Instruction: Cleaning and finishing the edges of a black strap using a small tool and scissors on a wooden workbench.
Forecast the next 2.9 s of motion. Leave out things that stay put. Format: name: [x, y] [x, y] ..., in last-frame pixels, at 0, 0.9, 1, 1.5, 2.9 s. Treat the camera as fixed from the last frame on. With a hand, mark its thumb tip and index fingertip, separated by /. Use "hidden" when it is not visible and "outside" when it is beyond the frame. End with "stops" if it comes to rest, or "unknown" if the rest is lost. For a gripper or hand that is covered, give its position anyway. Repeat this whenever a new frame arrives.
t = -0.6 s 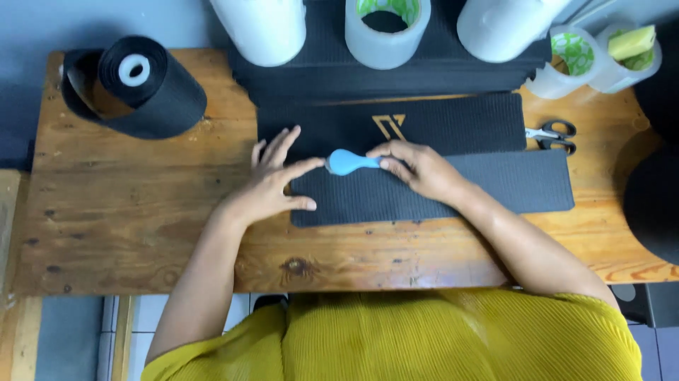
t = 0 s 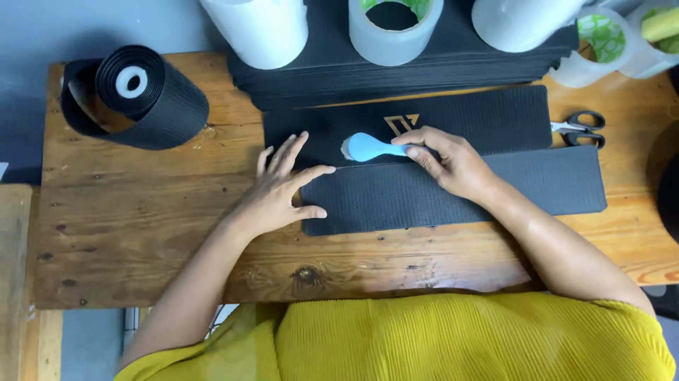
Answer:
small light blue brush: [373, 148] [366, 166] [367, 165] [362, 175] [330, 194]
left hand: [328, 216]/[331, 170] [323, 227]/[329, 180] [324, 228]/[329, 181] [325, 232]/[326, 180] [324, 244]/[315, 153]
right hand: [407, 147]/[393, 141] [396, 160]/[384, 154] [396, 161]/[384, 154] [388, 176]/[380, 171] [357, 201]/[348, 190]

